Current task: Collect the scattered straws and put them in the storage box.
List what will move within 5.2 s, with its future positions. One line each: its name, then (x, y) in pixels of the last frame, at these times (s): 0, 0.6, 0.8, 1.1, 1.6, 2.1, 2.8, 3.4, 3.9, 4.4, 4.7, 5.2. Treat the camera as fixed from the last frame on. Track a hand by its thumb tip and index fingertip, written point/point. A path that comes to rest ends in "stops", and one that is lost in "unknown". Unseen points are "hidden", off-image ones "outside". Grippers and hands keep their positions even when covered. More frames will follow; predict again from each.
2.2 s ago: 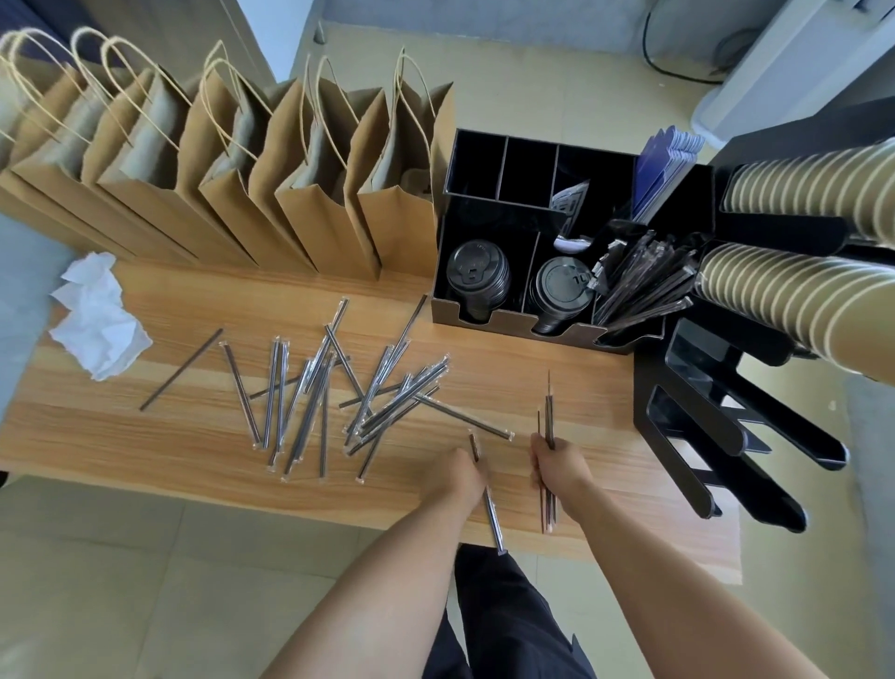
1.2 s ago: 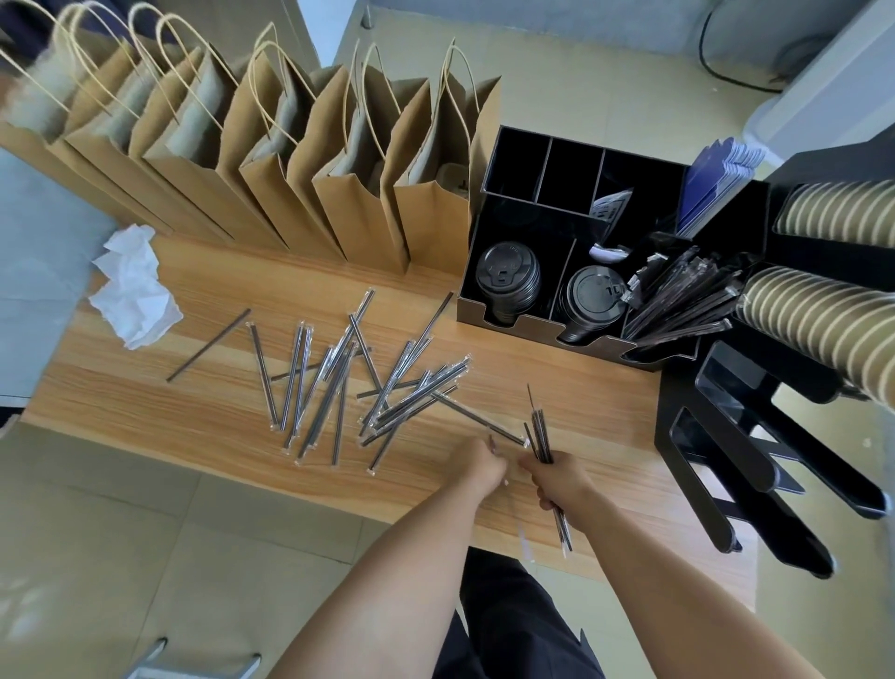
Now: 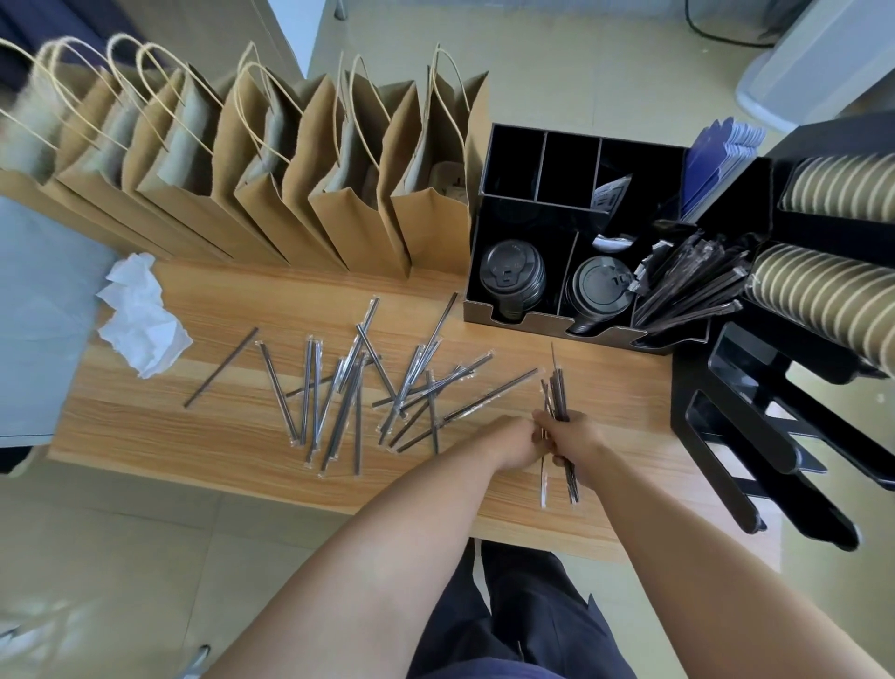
bundle of wrapped straws: (564, 431) (553, 435) (554, 432) (556, 423) (565, 426) (533, 445) (539, 462) (557, 456) (550, 424) (560, 442) (542, 435) (521, 431)
left hand: (545, 438)/(531, 451) (451, 427)/(461, 416) (499, 421)/(495, 425) (528, 420)/(525, 428) (526, 458)/(526, 468) (433, 447)/(435, 447) (471, 414)/(465, 426) (505, 464)/(503, 470) (471, 421)/(469, 414) (437, 412)/(446, 403) (484, 404)/(469, 410) (450, 377)/(442, 382)
right hand: (534, 408)/(538, 429) (542, 414)/(537, 433) (537, 411)/(531, 423) (527, 403)/(533, 416) (560, 403)/(550, 411) (507, 420)/(513, 432) (511, 449)/(520, 461) (550, 427)/(541, 436) (549, 395)/(534, 399) (550, 399)/(547, 417) (522, 399)/(524, 414) (510, 397)/(506, 413)

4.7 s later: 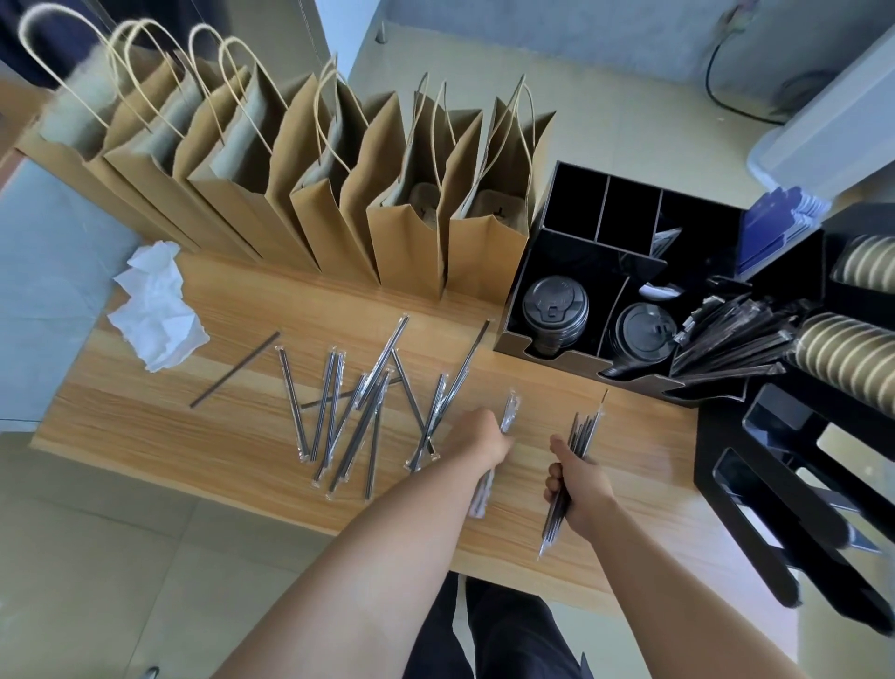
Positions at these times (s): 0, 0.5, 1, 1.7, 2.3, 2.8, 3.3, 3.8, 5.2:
bundle of wrapped straws: (569, 477) (547, 470) (545, 470) (528, 464) (551, 475) (555, 464) (555, 475) (512, 464) (483, 465)
left hand: (510, 438)/(493, 442) (478, 406)/(468, 410) (459, 396)/(453, 397) (457, 428)/(429, 418) (468, 433)/(466, 431) (526, 463)/(526, 465) (529, 458)/(525, 462) (449, 429)/(451, 445) (381, 361)/(373, 365)
right hand: (551, 437)/(550, 453) (537, 434)/(532, 450) (537, 437)/(532, 450) (513, 432)/(511, 449) (536, 439)/(532, 456) (520, 419)/(529, 445) (526, 434)/(525, 454) (494, 433)/(493, 449) (457, 427)/(468, 446)

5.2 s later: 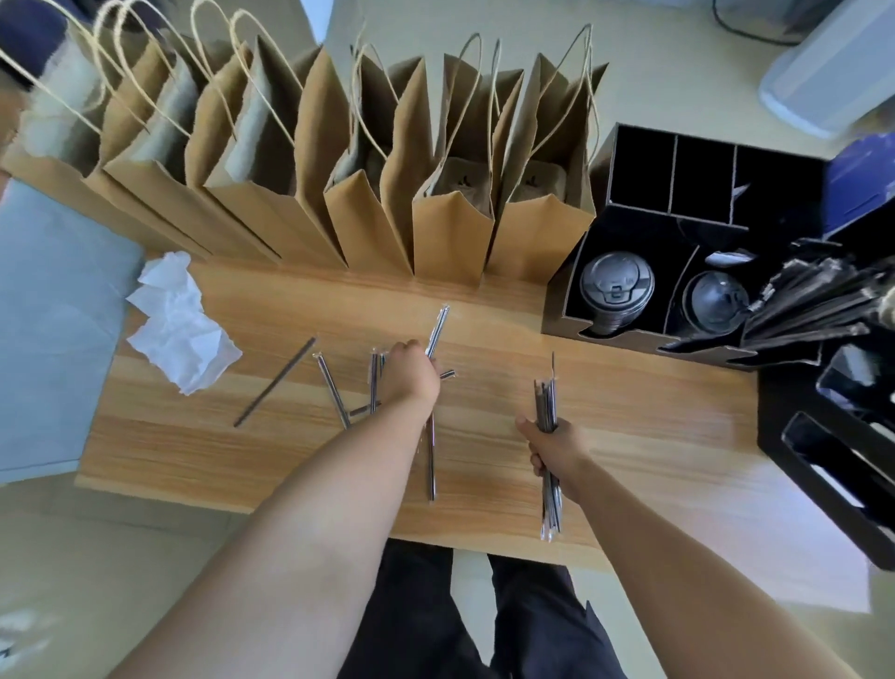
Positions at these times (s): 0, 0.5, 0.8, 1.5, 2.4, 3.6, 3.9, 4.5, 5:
bundle of wrapped straws: (550, 455) (509, 435) (480, 416) (516, 442) (514, 432) (469, 438) (478, 440) (520, 444) (502, 421)
wrapped black straw: (274, 382) (274, 382) (274, 382) (274, 382) (274, 382) (274, 382) (308, 374) hidden hidden
wrapped black straw: (333, 389) (333, 389) (333, 389) (333, 389) (333, 389) (333, 389) (340, 406) hidden hidden
wrapped black straw: (400, 393) (400, 393) (400, 393) (400, 393) (400, 393) (400, 393) (400, 393) (428, 387) hidden
wrapped black straw: (429, 353) (426, 337) (447, 434) hidden hidden hidden hidden hidden hidden
left hand: (427, 358)/(417, 362) (428, 343)/(426, 351) (458, 413)/(456, 422) (420, 428)/(425, 420) (411, 402)/(393, 403) (332, 379)/(306, 378) (363, 380)/(311, 370) (417, 392)/(421, 388) (482, 386)/(483, 397)
right hand: (517, 419)/(531, 437) (485, 391)/(492, 408) (455, 379)/(462, 403) (493, 408)/(493, 425) (498, 394)/(498, 415) (453, 399)/(451, 420) (468, 402)/(462, 429) (510, 406)/(508, 417) (476, 372)/(482, 400)

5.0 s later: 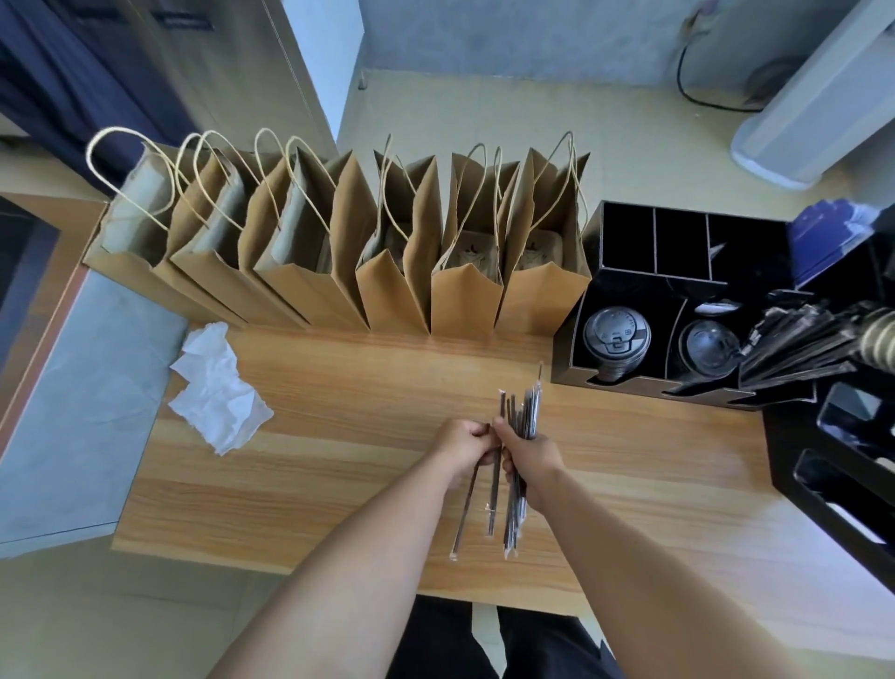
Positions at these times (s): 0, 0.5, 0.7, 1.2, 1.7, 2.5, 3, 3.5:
bundle of wrapped straws: (520, 469) (518, 471) (519, 473) (547, 481) (604, 472) outside (889, 318) (832, 336)
left hand: (499, 436)/(501, 446) (490, 411)/(498, 418) (499, 397)/(506, 413) (492, 345)/(519, 363) (566, 374)/(577, 371) (826, 372)/(818, 365) (776, 358)/(774, 364) (766, 366)/(787, 364)
right hand: (493, 422)/(500, 449) (498, 429)/(494, 439) (500, 426)/(495, 437) (502, 460)/(528, 468) (560, 430)/(577, 450) (858, 307)/(877, 342) (825, 317)/(831, 340) (785, 366)/(775, 370)

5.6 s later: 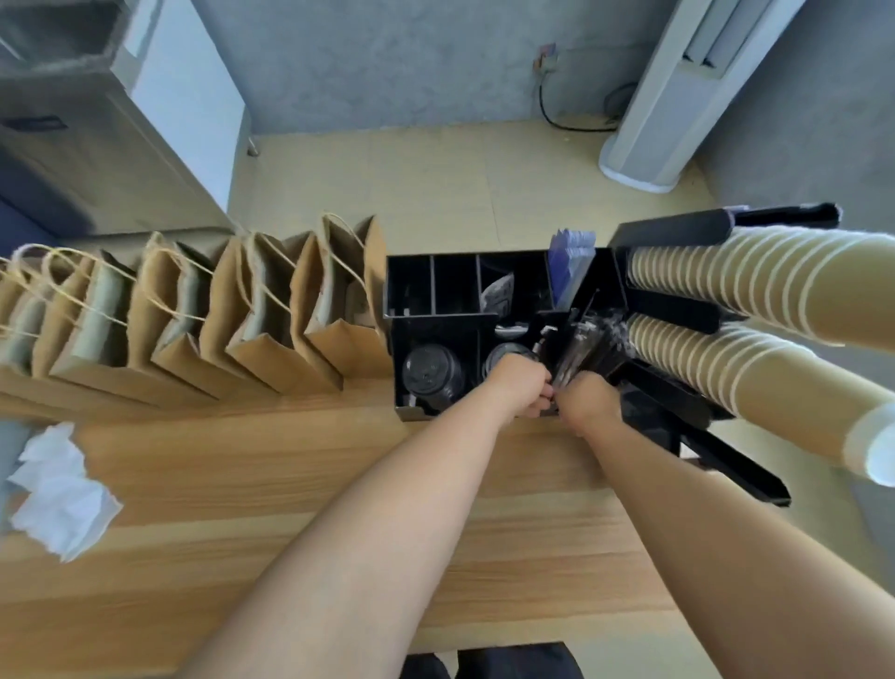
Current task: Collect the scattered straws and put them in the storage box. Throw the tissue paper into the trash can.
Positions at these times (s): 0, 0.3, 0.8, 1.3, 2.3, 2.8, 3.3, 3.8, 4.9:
crumpled white tissue: (60, 494) (60, 494) (60, 494) (78, 491) (169, 507) (390, 572) (682, 647) (758, 579) (628, 519)
left hand: (541, 373)/(549, 379) (439, 407)/(451, 412) (162, 461)/(183, 453) (50, 511)/(69, 462) (120, 506)/(133, 490) (399, 580)/(389, 589) outside (816, 602)/(808, 598) (671, 525)/(638, 526)
right hand: (561, 392)/(561, 400) (489, 412)/(491, 424) (212, 460)/(212, 461) (113, 488)/(115, 501) (155, 505)/(149, 521) (386, 583)/(370, 584) outside/(718, 675) (833, 631)/(821, 614) (696, 543)/(688, 540)

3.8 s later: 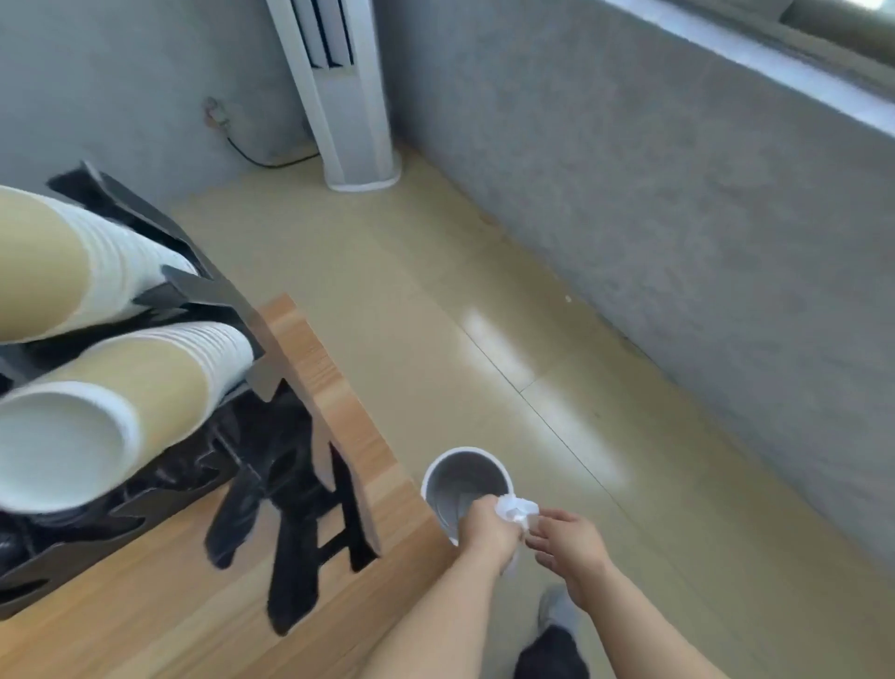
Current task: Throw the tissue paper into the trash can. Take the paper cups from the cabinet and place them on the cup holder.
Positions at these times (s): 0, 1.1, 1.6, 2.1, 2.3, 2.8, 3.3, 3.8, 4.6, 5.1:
crumpled white tissue: (515, 512) (469, 499) (469, 499) (469, 499) (469, 499) (469, 499) (469, 499) (469, 499) (469, 499) hidden
wooden cabinet door: hidden hidden hidden hidden hidden (364, 634) (364, 634) (364, 634) (378, 627) (466, 643)
left hand: (516, 522)/(516, 520) (476, 490)/(459, 507) (507, 512)/(515, 513) (489, 535)/(500, 549) (446, 606)/(453, 622) outside outside outside/(280, 671) outside outside
right hand: (542, 541)/(528, 530) (504, 493)/(496, 494) (533, 496)/(527, 503) (529, 561)/(525, 566) (493, 635)/(482, 638) outside outside outside/(311, 661) outside outside

